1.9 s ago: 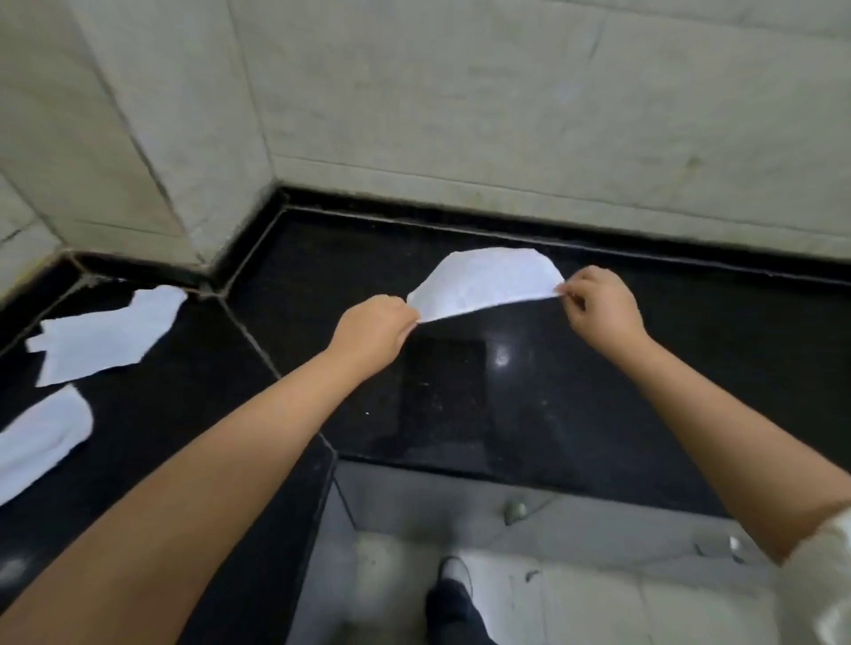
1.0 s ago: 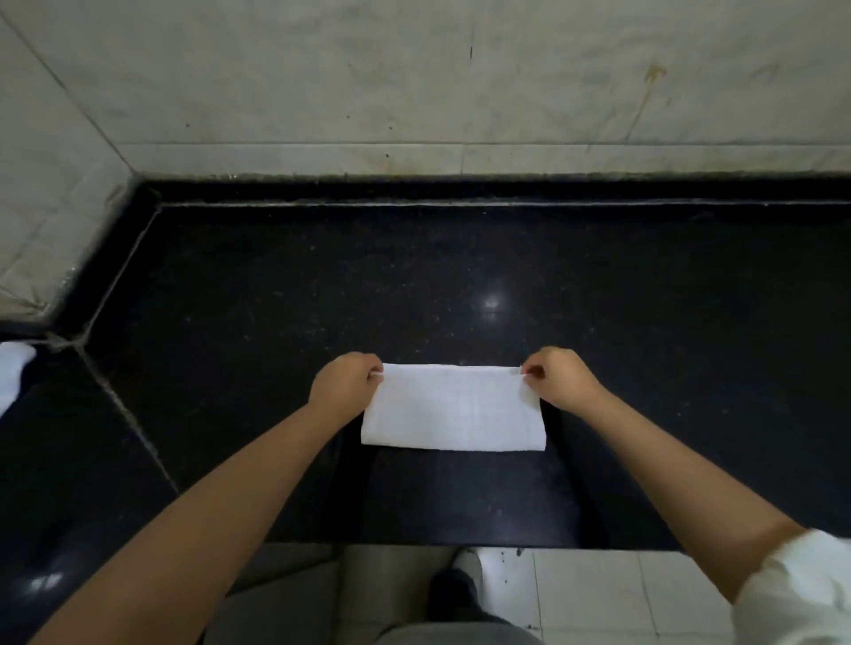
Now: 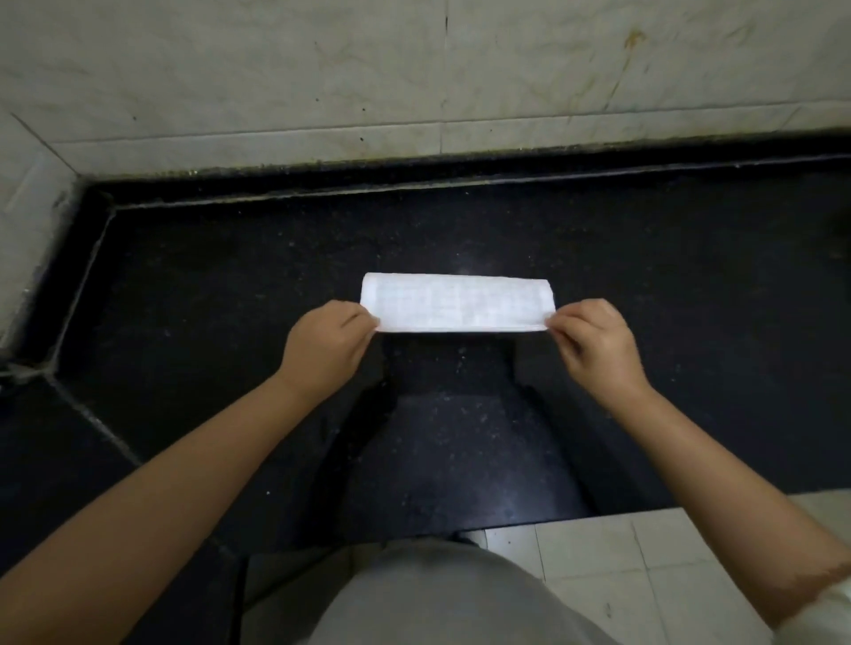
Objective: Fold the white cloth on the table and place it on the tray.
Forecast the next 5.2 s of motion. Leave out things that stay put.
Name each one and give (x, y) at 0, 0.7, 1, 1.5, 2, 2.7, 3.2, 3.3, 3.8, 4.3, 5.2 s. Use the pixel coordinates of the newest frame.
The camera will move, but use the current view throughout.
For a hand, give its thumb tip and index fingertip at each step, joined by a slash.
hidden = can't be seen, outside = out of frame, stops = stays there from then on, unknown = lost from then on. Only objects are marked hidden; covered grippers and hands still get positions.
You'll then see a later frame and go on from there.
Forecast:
white cloth: (457, 303) (458, 378) (455, 378) (449, 379) (395, 372) (398, 377) (406, 375) (405, 378) (724, 477) outside outside
left hand: (365, 330)/(361, 336) (415, 373)/(401, 336) (419, 380)/(400, 336) (417, 378)/(398, 336) (318, 393)/(303, 361) (335, 412)/(332, 381) (405, 466)/(396, 440) (416, 447)/(402, 419) (636, 447)/(635, 434) outside outside
right hand: (558, 323)/(552, 327) (532, 394)/(550, 396) (533, 404)/(551, 394) (528, 395)/(529, 402) (375, 433)/(372, 428) (391, 426)/(397, 415) (466, 464)/(448, 441) (465, 446)/(456, 437) (733, 447)/(711, 435) outside outside

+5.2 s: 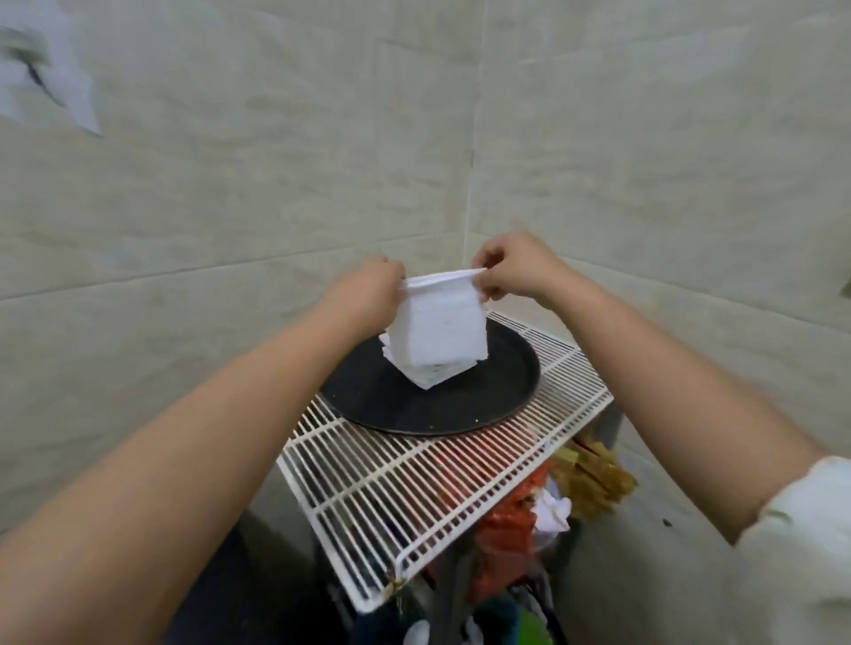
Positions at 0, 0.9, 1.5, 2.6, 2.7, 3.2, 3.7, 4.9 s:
white cloth: (441, 319) (461, 312) (461, 328) hidden hidden hidden hidden hidden
left hand: (396, 282)/(391, 277) (428, 343)/(417, 341) (150, 481)/(86, 445) unknown
right hand: (485, 284)/(477, 283) (471, 339)/(463, 347) (252, 437)/(220, 369) unknown

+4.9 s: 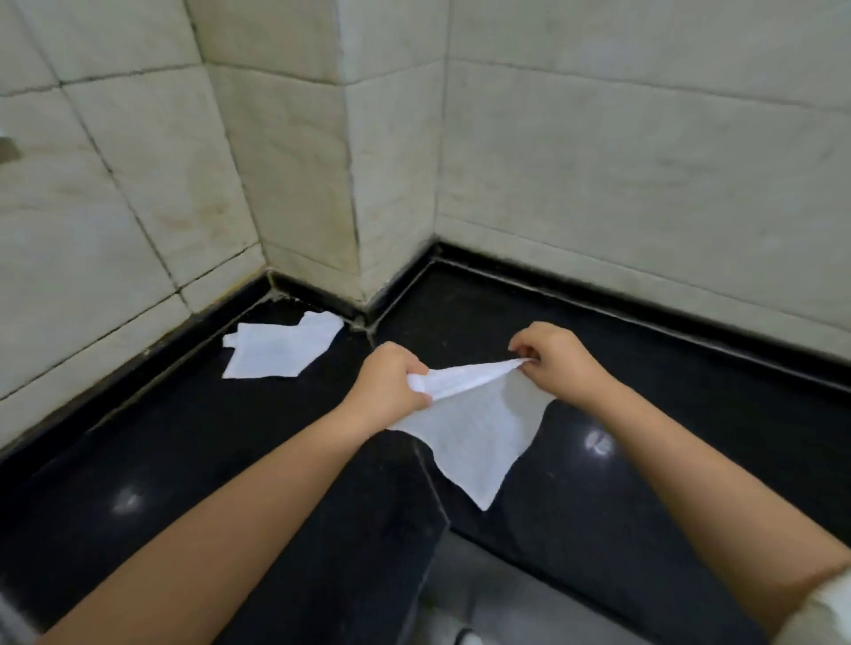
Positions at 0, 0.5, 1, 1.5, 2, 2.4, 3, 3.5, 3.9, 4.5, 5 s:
white cloth: (476, 423) (710, 440) (701, 473) (690, 457) (684, 464) (735, 372) (683, 459) (676, 461) (668, 429) (642, 419) (637, 432)
left hand: (427, 393)/(429, 389) (608, 443)/(609, 437) (629, 467)/(609, 472) (631, 398)/(624, 401) (628, 406)/(622, 407) (649, 357)/(641, 359) (593, 449)/(600, 451) (641, 446)/(626, 409) (599, 420)/(590, 393) (548, 427)/(539, 403) (550, 430)/(542, 405)
right hand: (525, 358)/(508, 347) (808, 522)/(806, 530) (787, 526)/(764, 523) (779, 457)/(759, 454) (771, 467)/(757, 470) (827, 433)/(818, 439) (769, 521)/(775, 523) (764, 524)/(770, 528) (689, 425)/(698, 430) (629, 426)/(623, 426) (615, 449)/(603, 453)

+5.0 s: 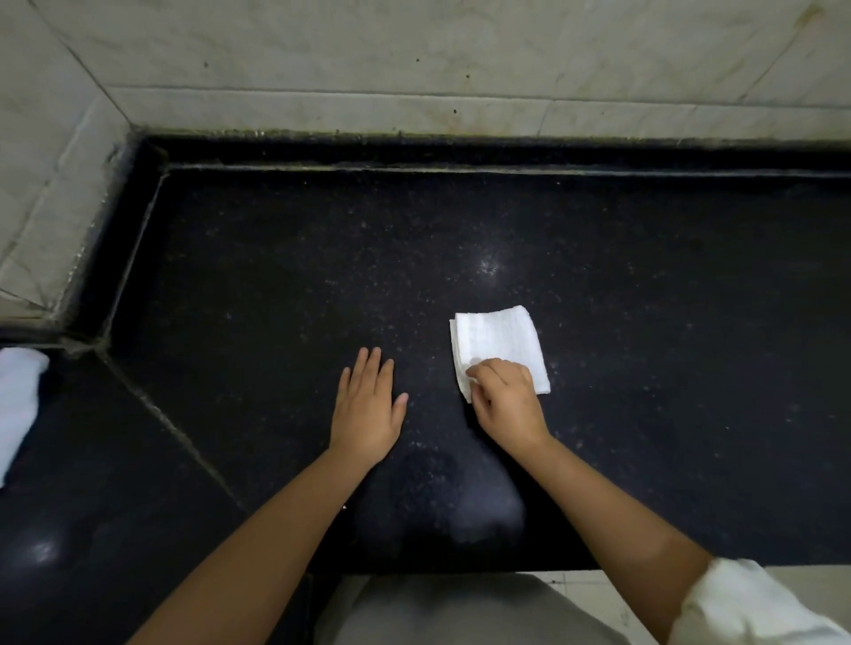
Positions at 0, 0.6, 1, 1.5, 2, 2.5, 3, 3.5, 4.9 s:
white cloth: (499, 350) (505, 354) (504, 356) (495, 351) (659, 404) outside outside outside outside
left hand: (401, 384)/(386, 349) (486, 344)/(478, 309) (484, 353)/(477, 312) (487, 435)/(477, 403) (598, 436)/(605, 436) outside outside outside outside
right hand: (480, 382)/(469, 384) (525, 305)/(509, 289) (547, 317)/(535, 299) (558, 434)/(547, 413) (700, 420)/(679, 415) outside outside outside outside

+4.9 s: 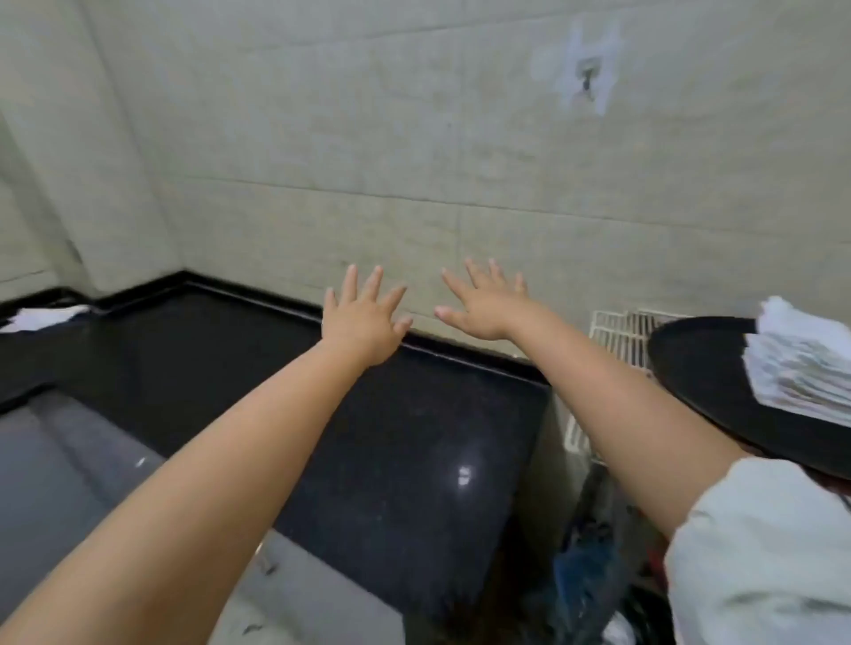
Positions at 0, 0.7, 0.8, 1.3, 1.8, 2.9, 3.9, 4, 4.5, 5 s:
white cloth: (43, 318) (43, 318) (43, 318) (43, 318) (43, 318) (55, 300) (139, 382) (146, 384) (171, 390) (169, 390)
left hand: (411, 311)/(404, 274) outside outside outside outside (19, 282)/(27, 289) (92, 376)/(99, 385) (105, 370)/(114, 377) (157, 351)/(165, 354) (160, 351)/(171, 353)
right hand: (434, 308)/(442, 266) outside outside outside outside/(11, 309) (82, 279)/(86, 281) (133, 405)/(119, 411) (145, 395)/(142, 405) (207, 375)/(207, 382) (205, 378)/(209, 380)

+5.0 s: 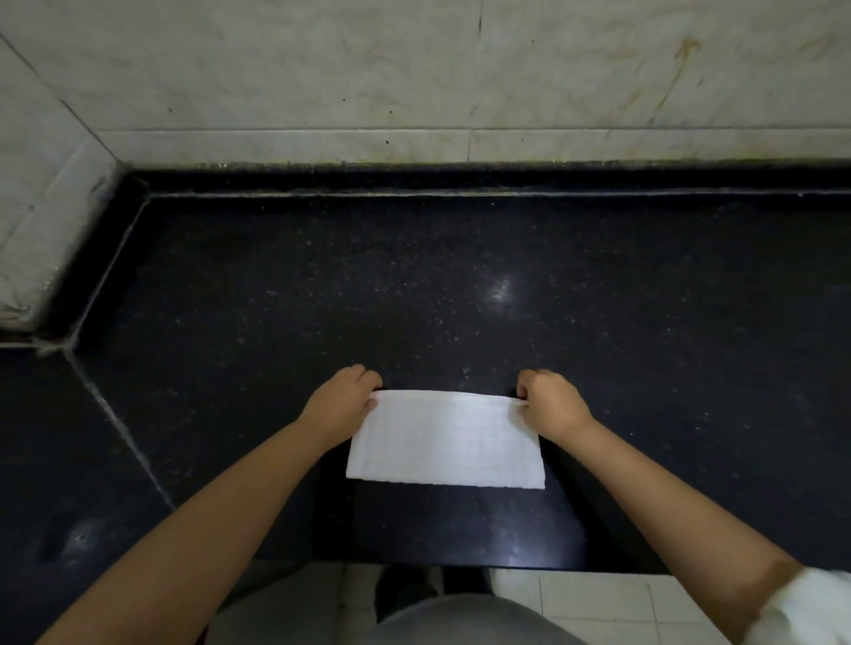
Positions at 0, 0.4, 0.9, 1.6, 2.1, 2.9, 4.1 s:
white cloth: (445, 439) (466, 354) (456, 418) (455, 417) (412, 410) (404, 412) outside
left hand: (375, 387)/(380, 375) (363, 351)/(364, 343) (377, 465)/(374, 464) (418, 410)/(402, 363) (310, 421)/(298, 381) (374, 472)/(379, 462) outside
right hand: (537, 399)/(525, 395) (566, 345)/(556, 337) (531, 466)/(534, 474) (536, 446)/(534, 447) (386, 481)/(373, 464) (453, 498)/(431, 469) outside

